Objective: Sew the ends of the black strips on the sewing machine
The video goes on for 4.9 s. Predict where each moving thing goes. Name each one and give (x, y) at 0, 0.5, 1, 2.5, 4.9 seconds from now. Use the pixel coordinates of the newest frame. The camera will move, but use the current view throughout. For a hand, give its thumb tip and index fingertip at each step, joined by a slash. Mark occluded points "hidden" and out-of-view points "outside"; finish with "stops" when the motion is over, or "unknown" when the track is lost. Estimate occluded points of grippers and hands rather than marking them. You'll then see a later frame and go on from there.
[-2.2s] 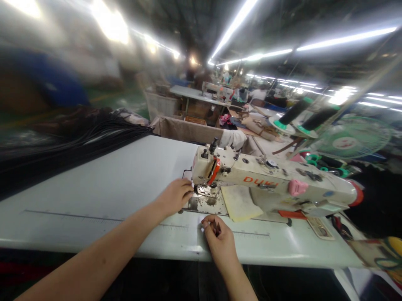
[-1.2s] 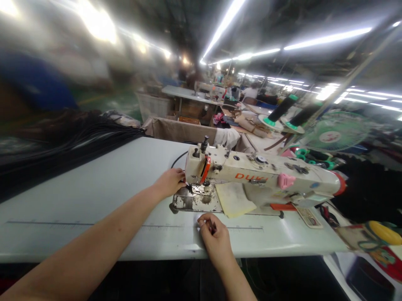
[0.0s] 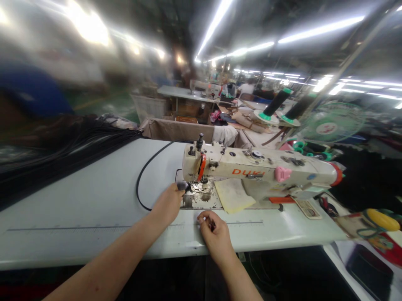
black strip: (141, 173) (156, 177) (163, 179) (182, 202) (183, 234)
small thread snips: (209, 222) (208, 221) (194, 224) hidden hidden
left hand: (181, 195)/(185, 194) (178, 206)/(185, 206) (182, 225)/(189, 227) (188, 225)/(193, 216) (190, 216)/(195, 212)
right hand: (201, 217)/(199, 221) (201, 216)/(197, 217) (194, 224)/(183, 213) outside unknown

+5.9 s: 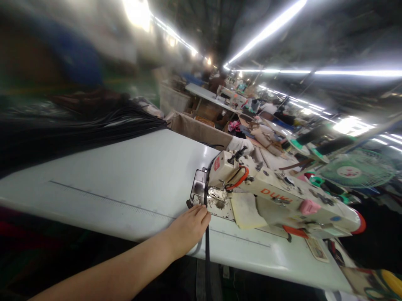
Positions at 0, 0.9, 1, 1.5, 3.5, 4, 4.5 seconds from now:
black strip: (207, 234) (207, 194) (206, 194) (206, 193) hidden hidden (200, 154)
black strip: hidden hidden (230, 249) (231, 247) (206, 218) (206, 215) (209, 216)
small thread snips: hidden hidden (237, 286) (237, 276) (210, 242) (210, 240) (220, 237)
left hand: (202, 221)/(210, 216) (201, 221)/(208, 217) (202, 221)/(208, 218) (202, 212)/(207, 209) unknown

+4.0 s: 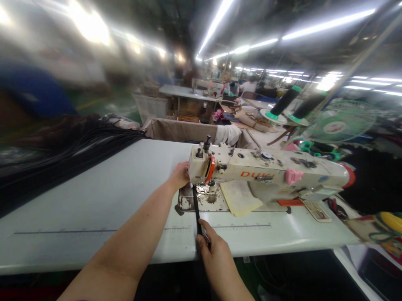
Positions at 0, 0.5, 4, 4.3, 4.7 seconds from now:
black strip: (197, 214) (197, 215) (196, 196) (196, 198) (197, 206)
small thread snips: (206, 238) (211, 233) (194, 225) stops
right hand: (201, 235)/(198, 219) (204, 226)/(201, 216) (200, 224)/(195, 206) (200, 225)/(196, 206) (200, 228)/(199, 206)

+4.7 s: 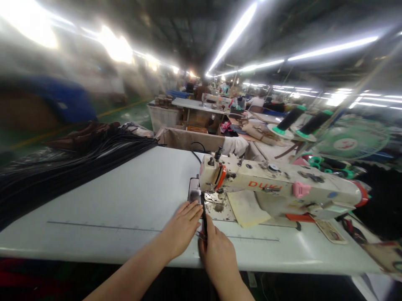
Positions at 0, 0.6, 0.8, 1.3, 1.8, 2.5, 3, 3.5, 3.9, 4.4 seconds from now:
black strip: (204, 214) (204, 215) (203, 207) (200, 184) (199, 168) (200, 160) (199, 156) (187, 163) (176, 168) (167, 173)
small thread snips: (201, 235) (209, 236) (211, 235) (224, 233) (223, 234) stops
left hand: (198, 221)/(205, 210) (202, 224)/(204, 210) (203, 225)/(204, 209) (204, 226)/(204, 209) (202, 217)/(204, 206) (198, 209)/(203, 201) (198, 190)/(203, 188) unknown
right hand: (206, 237)/(206, 214) (207, 232)/(206, 215) (206, 230)/(206, 216) (222, 228)/(219, 220) (223, 231)/(217, 221) (224, 234)/(218, 222) (225, 234)/(218, 223) stops

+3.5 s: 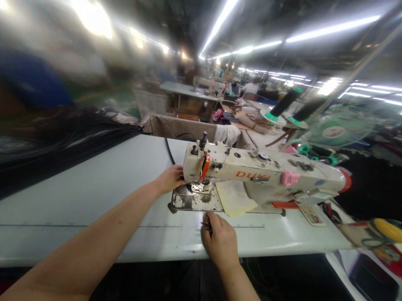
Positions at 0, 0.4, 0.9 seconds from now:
black strip: (172, 152) (161, 158) (150, 164)

